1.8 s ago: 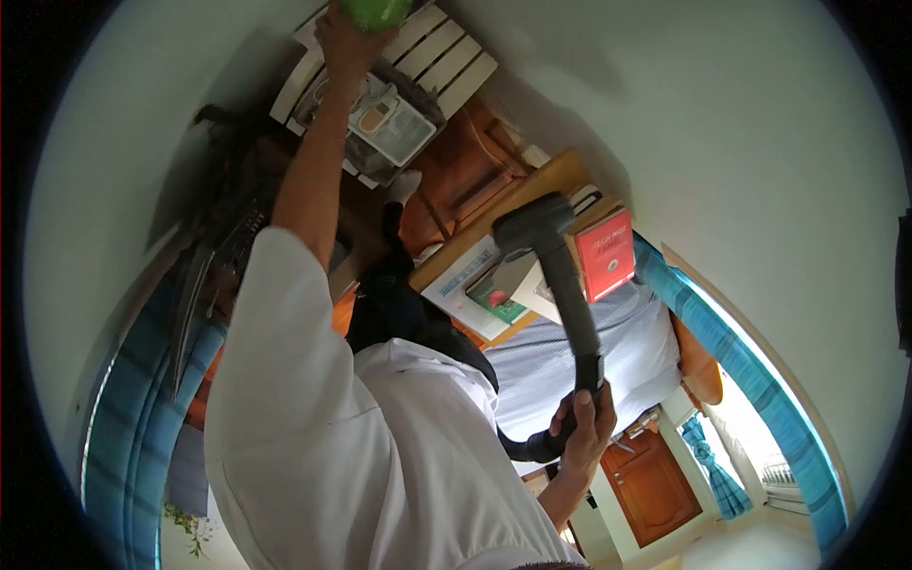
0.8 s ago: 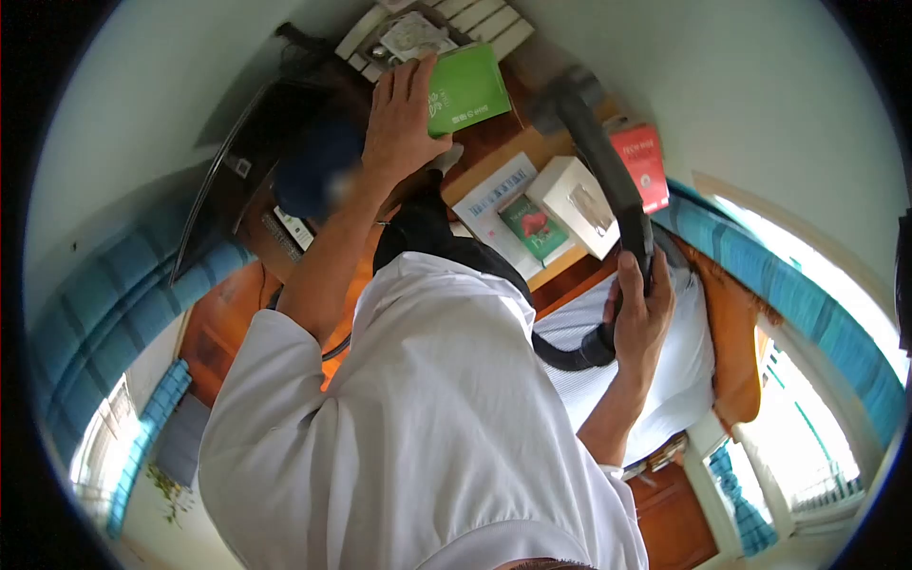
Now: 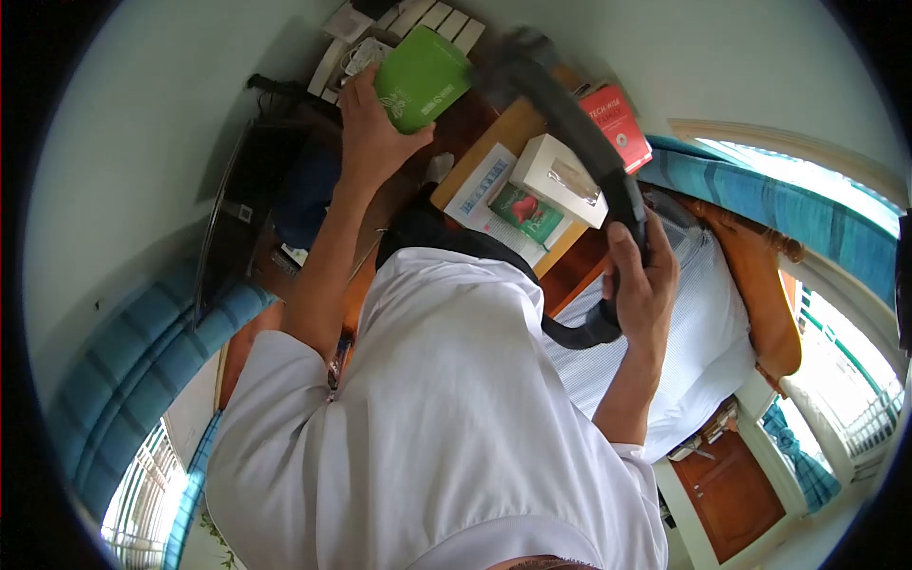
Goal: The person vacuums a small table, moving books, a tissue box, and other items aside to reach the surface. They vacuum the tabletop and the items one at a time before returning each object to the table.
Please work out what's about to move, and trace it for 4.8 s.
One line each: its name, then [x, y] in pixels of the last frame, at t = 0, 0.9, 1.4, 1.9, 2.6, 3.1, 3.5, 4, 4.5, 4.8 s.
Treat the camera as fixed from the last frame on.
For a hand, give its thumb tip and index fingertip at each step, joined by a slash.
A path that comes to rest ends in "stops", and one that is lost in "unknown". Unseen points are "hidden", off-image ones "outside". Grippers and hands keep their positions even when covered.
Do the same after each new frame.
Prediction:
green cardboard box: [423, 78] [504, 105] [479, 53] [468, 30] [495, 94] [506, 98] [478, 73] [479, 53] [441, 49] [416, 69]
black vacuum hose with handle: [628, 245] [644, 250] [629, 297] [633, 300] [683, 327] [698, 332] [679, 318] [658, 297] [646, 282] [649, 259]
dark gray vacuum brush nozzle: [516, 67] [527, 44] [554, 133] [561, 132] [550, 36] [589, 66] [555, 86] [498, 101] [509, 108] [538, 64]
left hand: [428, 120]/[384, 60] [476, 97]/[485, 84] [462, 70]/[460, 58] [441, 41]/[448, 28] [421, 62]/[460, 41] [443, 55]/[503, 49] [463, 67]/[513, 68] [454, 60]/[524, 69] [428, 41]/[496, 49] [369, 57]/[400, 57]
right hand: [610, 222]/[611, 205] [634, 231]/[632, 208] [617, 275]/[618, 260] [628, 282]/[625, 267] [696, 309]/[668, 276] [714, 315]/[681, 282] [688, 310]/[664, 277] [662, 286]/[646, 261] [634, 274]/[636, 245] [645, 248]/[640, 227]

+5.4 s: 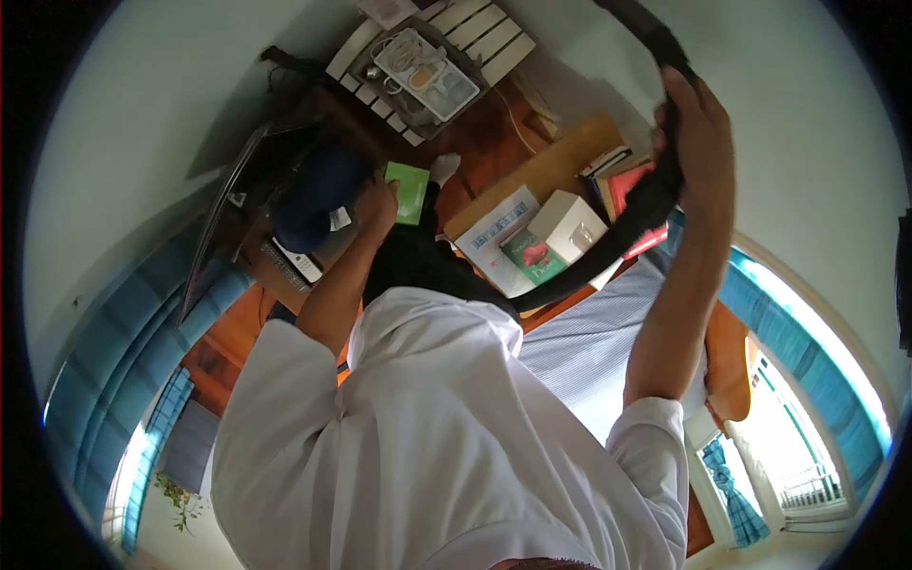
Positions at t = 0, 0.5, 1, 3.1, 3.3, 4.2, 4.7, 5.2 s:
green cardboard box: [405, 194] [384, 199] [391, 199] [276, 282] [269, 257] hidden hidden hidden
black vacuum hose with handle: [677, 107] [532, 30] [522, 58] [532, 64] [528, 57] [506, 34] [519, 38] [552, 93]
dark gray vacuum brush nozzle: hidden hidden [478, 23] [483, 21] [488, 23] [465, 5] [467, 4] [510, 48]
left hand: [397, 180]/[377, 168] [376, 197]/[357, 183] [380, 195]/[366, 185] [264, 290]/[264, 302] [311, 225]/[291, 223] [453, 40]/[445, 39] [440, 38]/[440, 23] [443, 34]/[436, 14]
right hand: [666, 73]/[658, 86] [520, 10]/[522, 26] [510, 42]/[512, 55] [527, 47]/[525, 58] [526, 43]/[523, 56] [501, 19]/[498, 31] [509, 23]/[508, 36] [547, 76]/[542, 92]

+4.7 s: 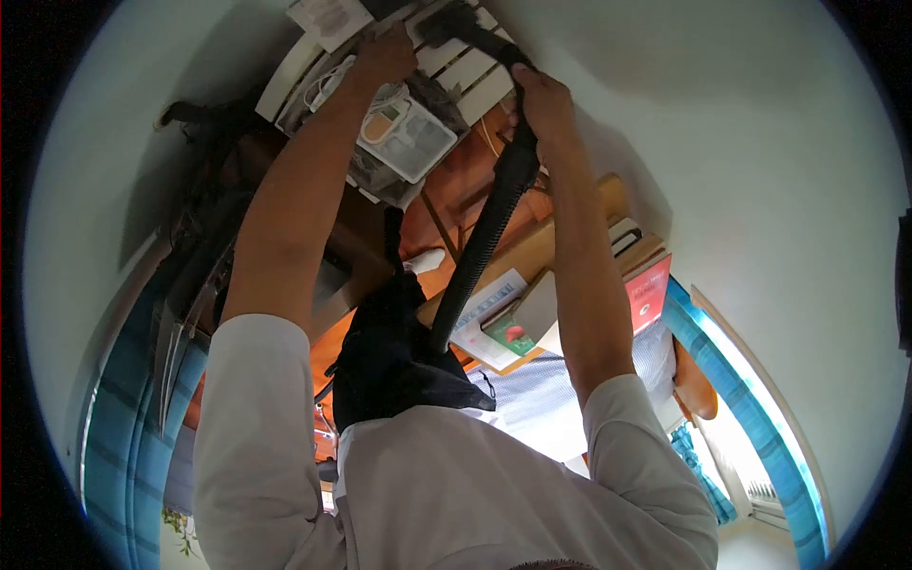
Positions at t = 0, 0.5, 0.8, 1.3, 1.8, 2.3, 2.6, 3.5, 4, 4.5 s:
black vacuum hose with handle: [524, 85] [560, 167] [551, 111] [550, 89] [564, 82] [587, 148] [556, 171] [567, 111] [564, 118] [527, 178]
dark gray vacuum brush nozzle: [450, 24] [507, 93] [501, 47] [509, 55] [517, 63] [525, 72] [498, 93] [524, 61] [490, 38] [324, 43]
left hand: [404, 51]/[405, 28] [408, 47]/[400, 17] [420, 51]/[410, 23] [412, 44]/[415, 17] [427, 47]/[424, 20] [417, 46]/[422, 18] [431, 51]/[422, 23] [423, 45]/[413, 11] [444, 29]/[411, 9] [365, 17]/[377, 36]
right hand: [514, 62]/[508, 79] [556, 144]/[545, 161] [553, 102]/[540, 115] [551, 75]/[540, 89] [564, 67]/[553, 85] [579, 125]/[570, 142] [553, 153]/[541, 168] [562, 93]/[552, 111] [553, 96]/[543, 113] [503, 169]/[509, 183]

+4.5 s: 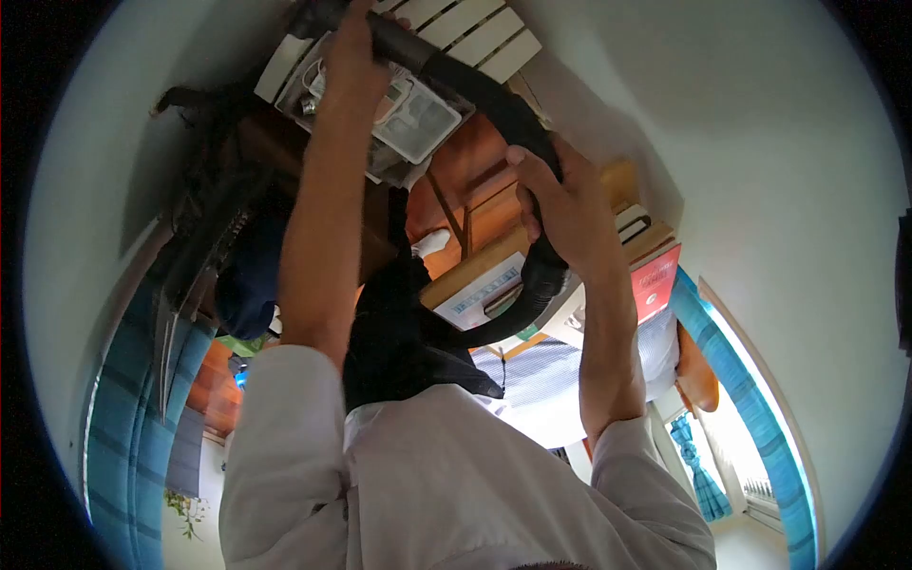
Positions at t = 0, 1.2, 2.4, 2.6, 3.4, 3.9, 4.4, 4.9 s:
black vacuum hose with handle: [536, 157] [486, 40] [478, 40] [483, 69] [470, 306] [596, 458] [602, 470] [610, 465]
dark gray vacuum brush nozzle: [322, 17] [343, 55] [342, 57] [324, 49] [439, 125] [672, 325] [685, 389] [692, 375]
red book: [654, 285] [654, 285] [654, 285] [654, 285] [654, 285] [654, 285] [646, 298] [601, 140]
left hand: outside/[380, 11] [375, 72]/[362, 69] [371, 70]/[357, 72] [363, 54]/[356, 58] [399, 116]/[425, 140] [602, 292]/[588, 264] [637, 284]/[630, 272] [561, 124]/[552, 102]
right hand: [511, 146]/[517, 162] [468, 25]/[472, 42] [460, 22]/[461, 42] [468, 56]/[469, 78] [463, 307]/[478, 282] [587, 455]/[590, 438] [604, 467]/[601, 456] [614, 463]/[610, 448]

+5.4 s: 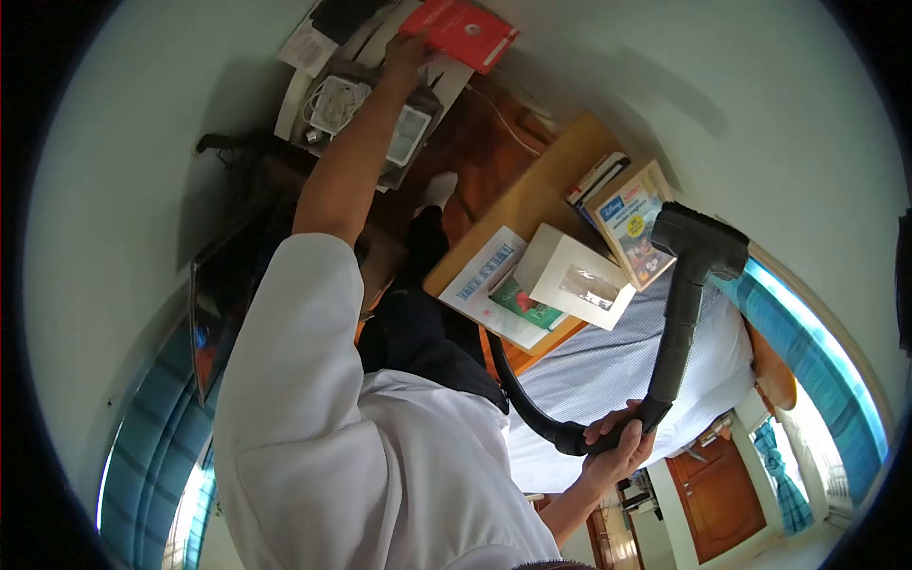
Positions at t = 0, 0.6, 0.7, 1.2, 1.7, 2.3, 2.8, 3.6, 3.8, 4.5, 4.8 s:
black vacuum hose with handle: [640, 425] [633, 413] [631, 413] [629, 445] [627, 477] [633, 480] [620, 444] [609, 355] [631, 421] [625, 481] [649, 509]
dark gray vacuum brush nozzle: [698, 244] [678, 211] [674, 212] [714, 272] [720, 360] [720, 383] [648, 260] [471, 160] [553, 248] [563, 406] [669, 427]
red book: [459, 31] [432, 35] [430, 41] [429, 42] [415, 32] stops
wooden box of Disney magnets: [637, 224] [637, 224] [637, 224] [637, 224] [638, 223] [639, 202] [484, 62] [432, 139] [440, 167] [507, 298] [461, 400]
left hand: [424, 26]/[423, 22] [399, 35]/[403, 33] [401, 41]/[399, 41] [466, 58]/[457, 40] [626, 210]/[599, 191] [612, 169]/[593, 153] [429, 38]/[422, 31] [361, 128]/[363, 92] [333, 148]/[343, 113] [317, 285]/[350, 201] [361, 381]/[312, 289]
right hand: [638, 418]/[632, 399] [632, 403]/[628, 384] [630, 403]/[626, 384] [637, 435]/[634, 415] [630, 474]/[629, 457] [635, 477]/[634, 462] [616, 433]/[616, 415] [601, 339]/[588, 339] [635, 414]/[622, 405] [622, 481]/[613, 469] [647, 508]/[639, 498]

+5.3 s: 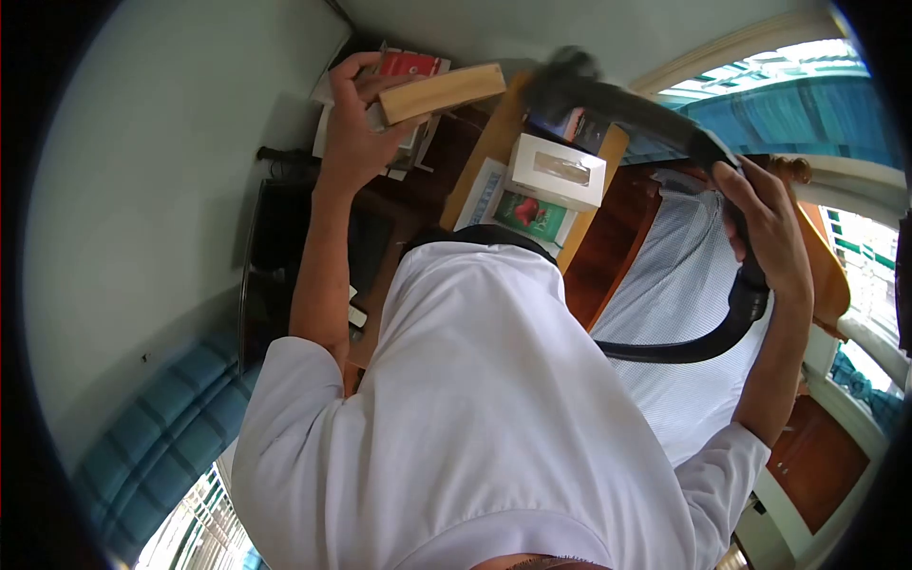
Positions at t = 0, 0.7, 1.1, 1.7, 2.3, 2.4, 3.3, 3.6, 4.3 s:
black vacuum hose with handle: [735, 185] [702, 232] [680, 248] [568, 285] [605, 242] [581, 266] [581, 217] stops
dark gray vacuum brush nozzle: [560, 84] [532, 75] [526, 163] [392, 168] [541, 90] [488, 132] [431, 107] [421, 107] [452, 104]
wooden box of Disney magnets: [439, 95] [390, 82] [377, 84] [484, 106] [453, 98] [453, 96] [423, 93] [425, 89] [393, 113]
left hand: [422, 111]/[379, 48] [279, 69]/[308, 37] [271, 68]/[310, 41] [423, 114]/[419, 92] [410, 104]/[419, 88] [410, 108]/[416, 92] [432, 125]/[394, 97] [433, 114]/[385, 86] [337, 109]/[329, 97]
right hand: [720, 161]/[715, 187] [706, 212]/[676, 222] [675, 226]/[663, 243] [537, 280]/[560, 245] [583, 229]/[604, 223] [564, 251]/[582, 243] [548, 204]/[575, 183] [549, 197]/[579, 176] [551, 205]/[577, 199]

